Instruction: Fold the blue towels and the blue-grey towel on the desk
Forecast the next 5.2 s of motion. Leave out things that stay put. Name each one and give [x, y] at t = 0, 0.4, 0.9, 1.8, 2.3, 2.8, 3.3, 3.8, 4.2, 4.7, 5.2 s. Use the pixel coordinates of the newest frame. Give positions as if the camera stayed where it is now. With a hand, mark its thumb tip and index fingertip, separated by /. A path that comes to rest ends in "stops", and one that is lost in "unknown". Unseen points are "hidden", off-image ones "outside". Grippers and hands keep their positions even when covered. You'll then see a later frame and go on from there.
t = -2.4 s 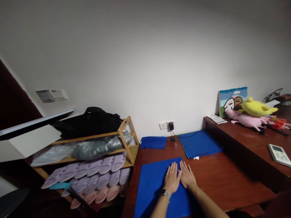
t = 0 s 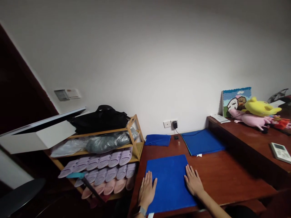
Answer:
left hand: [155, 180]/[151, 171] [158, 179]/[153, 170] [180, 180]/[176, 170] [150, 188]/[147, 179] [190, 187]/[188, 175] [154, 192]/[152, 180] [153, 194]/[152, 181] [189, 195]/[187, 179] [164, 200]/[160, 186] [151, 205]/[146, 190] [180, 198]/[178, 183]
right hand: [185, 175]/[185, 167] [184, 178]/[185, 169] [185, 178]/[185, 169] [187, 185]/[188, 175] [188, 188]/[186, 176] [186, 185]/[188, 174] [187, 192]/[189, 180] [189, 195]/[188, 182] [189, 194]/[189, 181] [190, 201]/[189, 187] [190, 202]/[189, 188]

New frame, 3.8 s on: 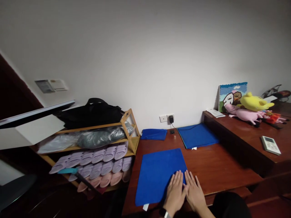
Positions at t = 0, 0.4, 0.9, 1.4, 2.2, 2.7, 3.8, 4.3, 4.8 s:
stack of folded blue towels: [198, 136] [198, 136] [198, 136] [198, 136] [198, 136] [198, 136] [198, 136] [197, 135] [200, 145]
left hand: [183, 186]/[182, 172] [159, 192]/[155, 178] [146, 196]/[141, 183] [174, 189]/[173, 175] [149, 195]/[144, 183] [160, 183]/[157, 172] [144, 179]/[141, 171] unknown
right hand: [183, 186]/[182, 174] [183, 184]/[183, 173] [184, 191]/[184, 178] [184, 192]/[184, 179] [183, 183]/[184, 172] [180, 177]/[183, 167] [183, 170]/[183, 162] [189, 150]/[190, 143] [191, 164]/[192, 155]

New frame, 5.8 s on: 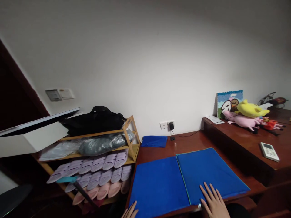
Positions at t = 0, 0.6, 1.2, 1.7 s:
blue towel: [157, 185] [152, 196] [175, 210] [209, 144]
right hand: [202, 200]/[199, 186] [183, 213]/[178, 211] [218, 172]/[213, 168] [231, 125]/[229, 124]

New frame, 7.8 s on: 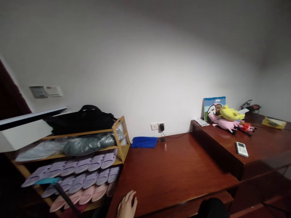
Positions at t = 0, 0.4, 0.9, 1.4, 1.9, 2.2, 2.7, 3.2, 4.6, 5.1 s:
blue towel: [145, 142] [145, 142] [144, 144] [151, 168] [158, 175] [159, 174] [160, 173] [162, 176] [179, 185] [170, 186]
left hand: [134, 197]/[136, 192] [134, 188]/[135, 182] [132, 196]/[135, 187] [133, 189]/[135, 183] [140, 203]/[145, 191] [154, 200]/[155, 201] [148, 175]/[149, 179] [99, 192]/[103, 196] [155, 179]/[156, 178] [129, 171]/[129, 168]

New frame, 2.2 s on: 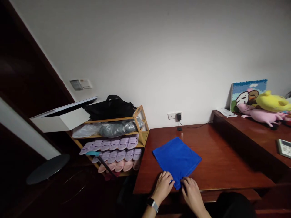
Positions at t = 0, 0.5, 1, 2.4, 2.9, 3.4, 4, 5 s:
blue towel: [177, 159] [178, 158] [180, 162] [196, 171] [187, 170] [186, 168] stops
left hand: [173, 181]/[174, 182] [167, 159]/[167, 163] [127, 167]/[130, 170] [173, 163]/[173, 163] [149, 153]/[149, 150] [153, 167]/[153, 161] [154, 154]/[154, 149] [153, 154]/[153, 149]
right hand: [184, 185]/[180, 182] [186, 182]/[185, 178] [217, 172]/[215, 170] [223, 172]/[221, 165] [224, 172]/[222, 165] [212, 161]/[211, 158] [194, 151]/[193, 146] [195, 150]/[195, 145]

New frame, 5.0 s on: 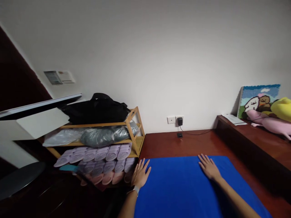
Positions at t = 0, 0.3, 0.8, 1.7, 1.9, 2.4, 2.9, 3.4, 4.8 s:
right hand: [199, 163]/[199, 156] [216, 161]/[214, 154] [217, 160]/[218, 154] [215, 162]/[214, 155] [222, 163]/[222, 155] [177, 163]/[178, 155] [192, 164]/[192, 156] [222, 163]/[222, 156] [220, 163]/[220, 156]

